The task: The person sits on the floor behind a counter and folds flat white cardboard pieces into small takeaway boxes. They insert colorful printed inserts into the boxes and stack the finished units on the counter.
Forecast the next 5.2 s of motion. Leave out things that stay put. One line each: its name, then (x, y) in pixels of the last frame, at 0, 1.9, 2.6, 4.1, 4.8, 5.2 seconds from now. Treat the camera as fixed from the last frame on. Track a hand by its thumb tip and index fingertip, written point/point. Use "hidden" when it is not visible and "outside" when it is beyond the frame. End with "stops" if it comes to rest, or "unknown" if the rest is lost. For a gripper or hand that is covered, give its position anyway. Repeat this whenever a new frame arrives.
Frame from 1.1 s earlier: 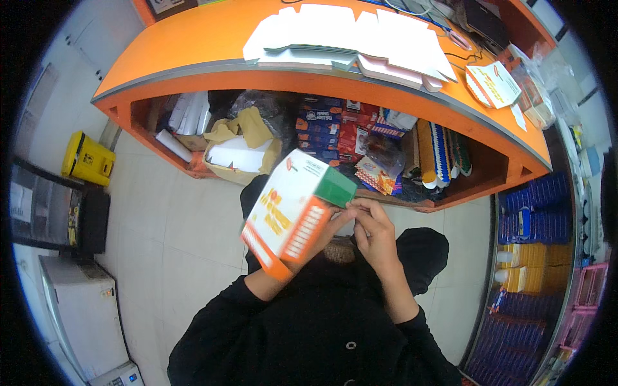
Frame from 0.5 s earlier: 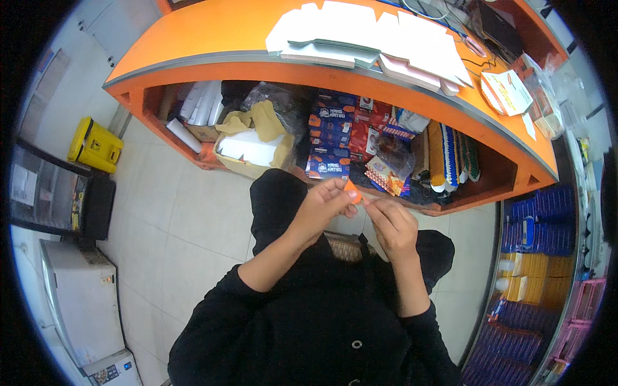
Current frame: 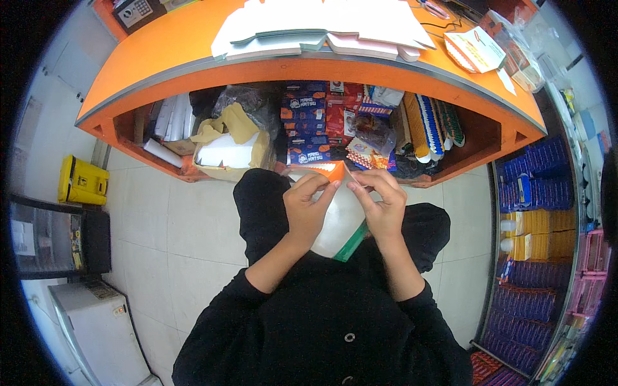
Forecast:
white, orange and green takeaway box: (337, 212) (342, 190) (348, 196) (341, 174) (315, 179) (288, 204)
left hand: (336, 185)/(330, 184) (341, 177)/(340, 171) (357, 182)/(356, 170) (340, 177)/(339, 165) (333, 227)/(332, 221) (321, 202)/(325, 200)
right hand: (351, 185)/(355, 177) (364, 181)/(367, 175) (366, 174)/(371, 170) (354, 195)/(350, 176) (347, 201)/(346, 197) (339, 208)/(340, 203)

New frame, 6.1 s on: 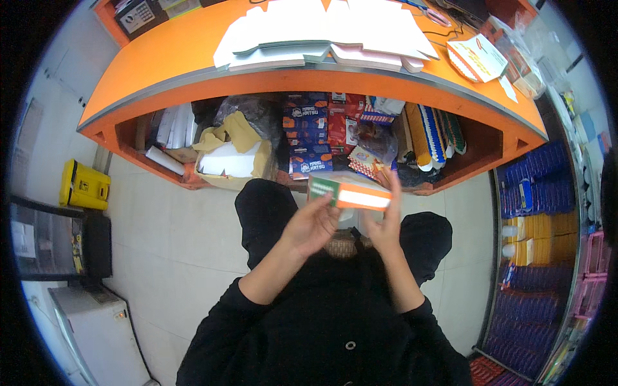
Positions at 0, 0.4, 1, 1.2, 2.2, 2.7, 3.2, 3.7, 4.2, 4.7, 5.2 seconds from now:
white, orange and green takeaway box: (350, 198) (352, 230) (383, 164) (339, 177) (478, 44) stops
white, orange and green takeaway box: (380, 29) (380, 29) (380, 29) (380, 29) (386, 27) outside (351, 153) (352, 154) (350, 164) (351, 155) (349, 152)
left hand: (326, 192)/(332, 188) (363, 214)/(356, 188) (313, 179)/(301, 133) (280, 177)/(294, 158) (382, 35)/(381, 34) outside (348, 159)/(347, 150) (370, 190)/(372, 181) (369, 195)/(370, 184) (369, 190)/(368, 176) (358, 191)/(354, 156)
right hand: (367, 204)/(393, 172) (393, 197)/(399, 166) (407, 184)/(398, 181) (387, 193)/(381, 181) (486, 69)/(481, 54) (416, 47)/(421, 21) (376, 178)/(374, 164) (374, 188)/(379, 182) (380, 189)/(385, 182) (380, 191)/(380, 180) (370, 191)/(370, 161)

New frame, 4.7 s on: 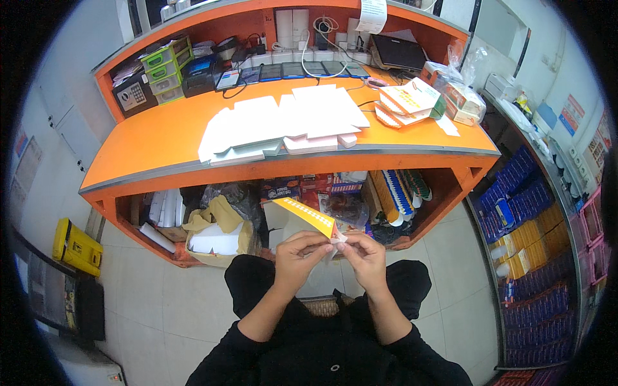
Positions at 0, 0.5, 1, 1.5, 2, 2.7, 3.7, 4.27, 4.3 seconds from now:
white, orange and green takeaway box: (309, 224) (309, 222) (305, 233) (305, 239) (300, 234) (302, 263) (288, 277) (282, 269) (282, 267)
left hand: (327, 249)/(326, 238) (320, 252)/(314, 225) (327, 261)/(325, 249) (314, 257)/(315, 249) (291, 241)/(292, 235) (284, 257)/(298, 250) (303, 257)/(296, 250) (297, 257)/(293, 247) (297, 258)/(294, 247)
right hand: (336, 248)/(335, 240) (332, 251)/(325, 226) (341, 243)/(340, 237) (323, 255)/(323, 249) (322, 253)/(318, 244) (327, 282)/(316, 262) (323, 263)/(323, 257) (313, 266)/(311, 254) (311, 266)/(308, 253)

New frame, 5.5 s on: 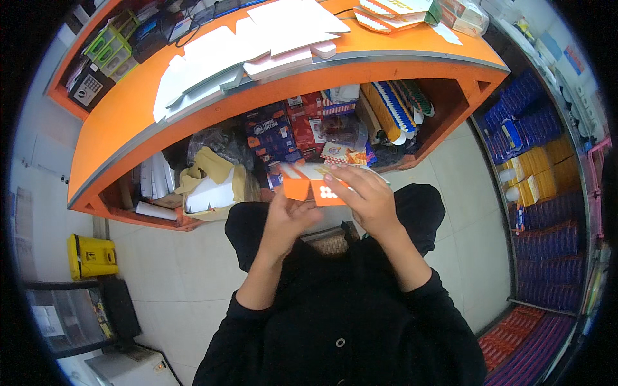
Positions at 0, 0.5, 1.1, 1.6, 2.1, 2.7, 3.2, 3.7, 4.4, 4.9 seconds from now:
white, orange and green takeaway box: (323, 185) (316, 205) (312, 206) (314, 206) (315, 202) (303, 184) (317, 196) (282, 215) (271, 203) (348, 194)
left hand: (314, 203)/(305, 176) (310, 200)/(309, 194) (301, 193)/(301, 186) (308, 198)/(305, 187) (307, 198)/(305, 188) (299, 192)/(299, 178) (308, 249)/(313, 241) (310, 214)/(311, 213) (305, 208)/(309, 203) (289, 195)/(307, 194)
right hand: (341, 199)/(323, 181) (332, 196)/(330, 184) (320, 190)/(319, 184) (324, 200)/(322, 191) (326, 199)/(323, 191) (312, 202)/(311, 189) (337, 207)/(336, 203) (321, 214)/(322, 211) (318, 214)/(316, 204) (363, 183)/(369, 151)

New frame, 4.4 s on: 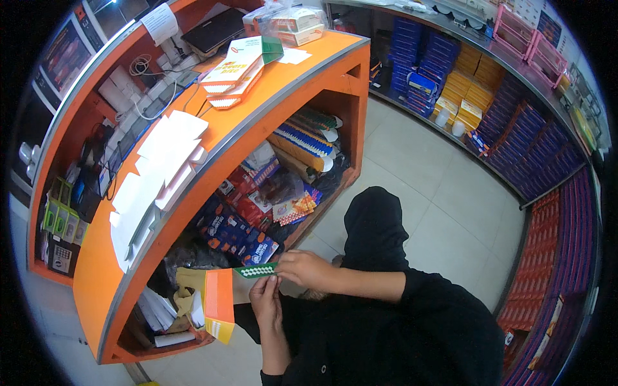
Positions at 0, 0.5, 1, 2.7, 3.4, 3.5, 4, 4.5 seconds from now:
white, orange and green takeaway box: (237, 291) (275, 257) (273, 295) (233, 64) (233, 51) stops
white, orange and green takeaway box: (171, 145) (171, 145) (171, 145) (172, 145) (112, 148) (135, 199) (251, 244) (221, 256)
left hand: (271, 278)/(272, 272) (245, 279)/(257, 270) (240, 275)/(228, 272) (189, 168)/(183, 163) (119, 200)/(116, 189) (203, 262)/(173, 231) (215, 265)/(213, 263) (242, 263)/(237, 254)
right hand: (283, 277)/(277, 270) (294, 235)/(279, 209) (266, 262)/(254, 248) (250, 71)/(245, 63) (162, 225)/(149, 157) (196, 278)/(168, 182) (264, 258)/(256, 250) (253, 256)/(248, 249)

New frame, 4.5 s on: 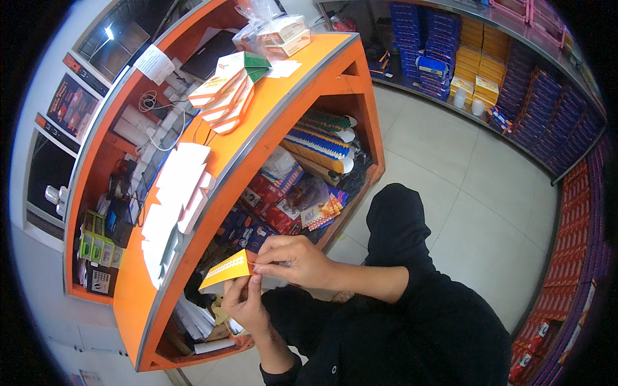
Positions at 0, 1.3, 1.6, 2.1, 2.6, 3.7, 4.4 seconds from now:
white, orange and green takeaway box: (232, 271) (245, 269) (241, 274) (238, 278) (272, 286) (267, 303) (255, 290)
left hand: (255, 275)/(250, 268) (258, 272)/(259, 265) (266, 276)/(264, 266) (260, 275)/(255, 264) (309, 296)/(319, 280) (274, 288)/(269, 282) (280, 281)/(272, 268)
right hand: (261, 269)/(257, 264) (271, 273)/(274, 267) (272, 272)/(270, 267) (274, 277)/(265, 268) (303, 249)/(292, 248) (286, 271)/(284, 266) (287, 277)/(269, 259)

